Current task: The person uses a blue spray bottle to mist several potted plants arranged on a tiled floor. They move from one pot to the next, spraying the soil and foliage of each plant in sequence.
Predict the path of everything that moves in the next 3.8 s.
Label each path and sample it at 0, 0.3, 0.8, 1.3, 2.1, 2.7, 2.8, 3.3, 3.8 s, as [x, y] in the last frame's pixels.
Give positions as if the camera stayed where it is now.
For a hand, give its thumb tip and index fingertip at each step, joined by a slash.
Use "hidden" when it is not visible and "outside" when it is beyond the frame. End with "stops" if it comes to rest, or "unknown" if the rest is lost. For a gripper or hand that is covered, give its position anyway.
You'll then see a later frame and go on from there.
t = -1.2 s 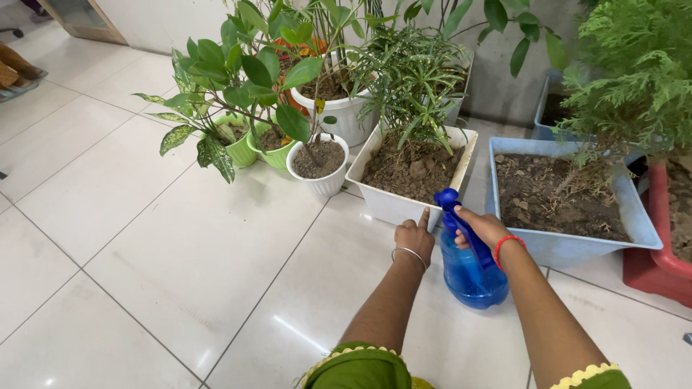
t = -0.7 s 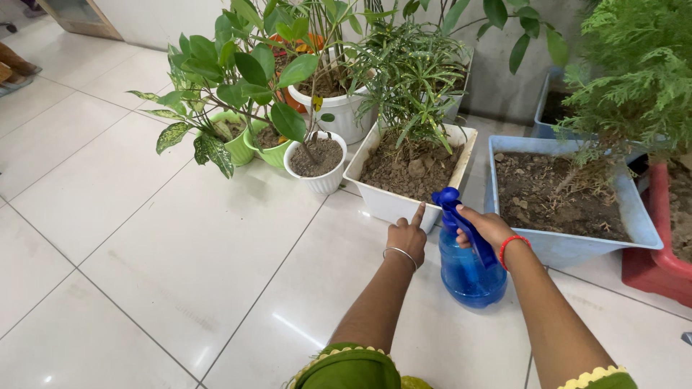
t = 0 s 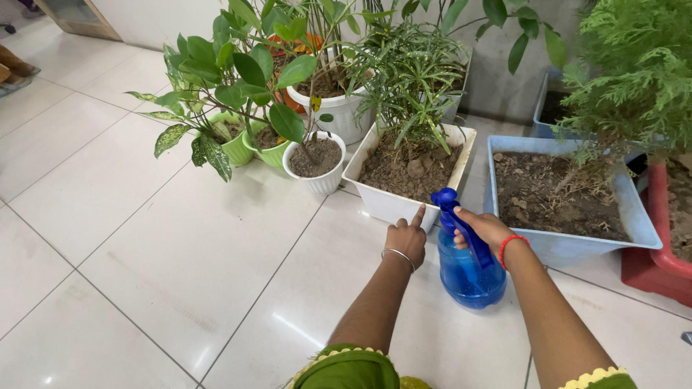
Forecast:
blue spray bottle: [468, 256] [467, 254] [467, 255] [470, 255] [470, 255] [465, 256] [464, 256] [470, 261] [450, 256]
left hand: [417, 245]/[415, 238] [417, 246]/[413, 239] [412, 244]/[410, 239] [413, 249]/[410, 241] [423, 252]/[419, 242] [412, 252]/[414, 241] [414, 253]/[415, 241] [430, 253]/[422, 237] [398, 214]/[387, 218]
right hand: [457, 207]/[456, 232] [455, 208]/[454, 231] [455, 213]/[454, 232] [453, 207]/[452, 230] [450, 209]/[452, 230] [450, 210]/[450, 231] [450, 210]/[449, 232] [453, 213]/[453, 233] [430, 197]/[435, 225]

